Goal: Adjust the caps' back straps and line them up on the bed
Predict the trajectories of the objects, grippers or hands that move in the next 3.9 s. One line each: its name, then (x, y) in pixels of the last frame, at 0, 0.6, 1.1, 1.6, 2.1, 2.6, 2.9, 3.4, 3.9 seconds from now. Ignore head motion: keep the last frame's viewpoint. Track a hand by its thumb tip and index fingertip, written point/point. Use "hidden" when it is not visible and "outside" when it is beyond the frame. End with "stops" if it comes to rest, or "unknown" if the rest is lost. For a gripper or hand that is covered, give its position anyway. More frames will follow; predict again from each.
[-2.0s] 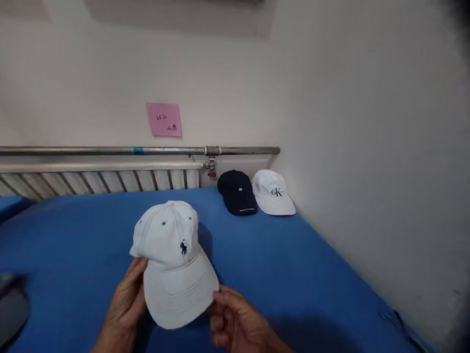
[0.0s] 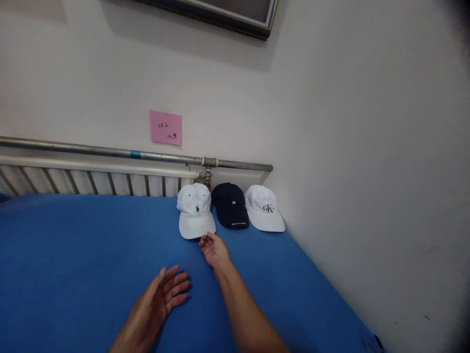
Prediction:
left hand: (168, 269)/(179, 267) (171, 271)/(180, 268) (168, 268)/(179, 266) (169, 269)/(179, 267) (168, 269)/(179, 267) (169, 269)/(179, 268) (169, 270)/(179, 269) (171, 269)/(180, 268) (145, 296)/(143, 290)
right hand: (210, 227)/(207, 228) (212, 227)/(207, 228) (210, 220)/(207, 222) (211, 225)/(207, 225) (206, 233)/(209, 233) (187, 244)/(188, 240) (189, 244)/(191, 237) (185, 251)/(182, 245) (169, 276)/(170, 270)

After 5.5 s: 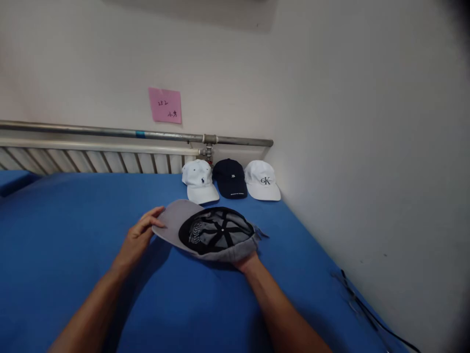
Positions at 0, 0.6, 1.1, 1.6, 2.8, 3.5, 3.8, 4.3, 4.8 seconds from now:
gray cap with Always lettering: (208, 231) (185, 247) (181, 246) (178, 269) (177, 285) (173, 284) (172, 285) stops
left hand: (163, 225)/(162, 229) (144, 232)/(140, 234) (203, 280)/(207, 254) (161, 262)/(175, 261) (169, 251)/(169, 250) (172, 252)/(175, 252) (175, 256)/(180, 249) (175, 260)/(179, 252) (178, 254)/(176, 253)
right hand: (235, 220)/(222, 224) (224, 224)/(219, 223) (218, 228)/(222, 215) (223, 231)/(216, 236) (197, 243)/(187, 242) (190, 252)/(190, 255) (187, 254)/(190, 257) (190, 251)/(192, 253) (190, 252)/(192, 254)

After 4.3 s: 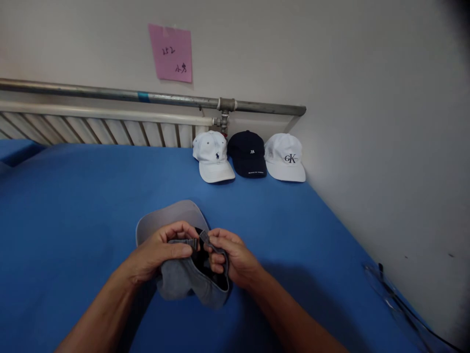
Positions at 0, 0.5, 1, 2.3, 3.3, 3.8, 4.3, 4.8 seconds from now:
left hand: (193, 248)/(196, 238) (195, 241)/(192, 238) (195, 241)/(196, 241) (197, 246)/(192, 244) (188, 249)/(187, 255) (182, 246)/(180, 253) (190, 263)/(196, 253) (194, 266)/(201, 263)
right hand: (209, 237)/(211, 239) (209, 238)/(210, 239) (206, 249)/(208, 248) (197, 256)/(200, 248) (199, 267)/(196, 256) (202, 266)/(200, 257) (203, 256)/(200, 244) (210, 252)/(209, 249)

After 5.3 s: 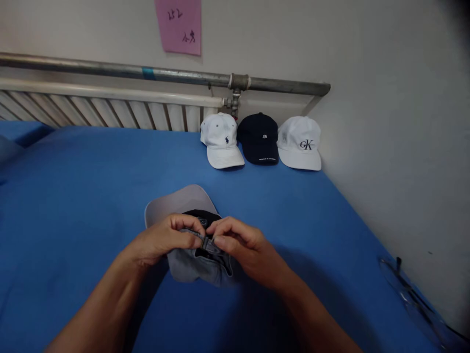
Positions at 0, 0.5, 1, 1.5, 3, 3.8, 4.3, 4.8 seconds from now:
left hand: (201, 244)/(203, 239) (205, 245)/(204, 243) (207, 248)/(206, 245) (208, 257)/(207, 253) (206, 235)/(204, 231) (208, 237)/(206, 237) (206, 236)/(202, 239) (192, 234)/(186, 239)
right hand: (216, 238)/(214, 243) (212, 241)/(218, 240) (214, 244)/(217, 243) (212, 253)/(216, 248) (208, 249)/(207, 237) (208, 245)/(203, 235) (209, 246)/(205, 237) (217, 243)/(213, 236)

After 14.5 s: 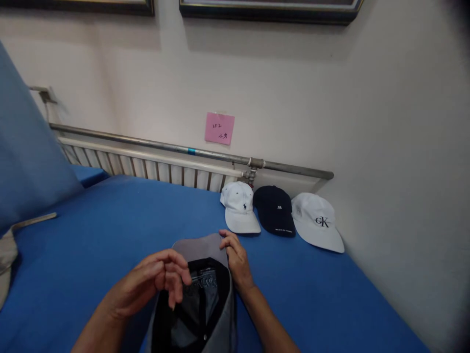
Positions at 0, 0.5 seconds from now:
gray cap with Always lettering: (195, 296) (193, 311)
left hand: (167, 259)/(187, 265) (186, 262)/(190, 261)
right hand: (227, 246)/(221, 249) (218, 282)/(210, 277)

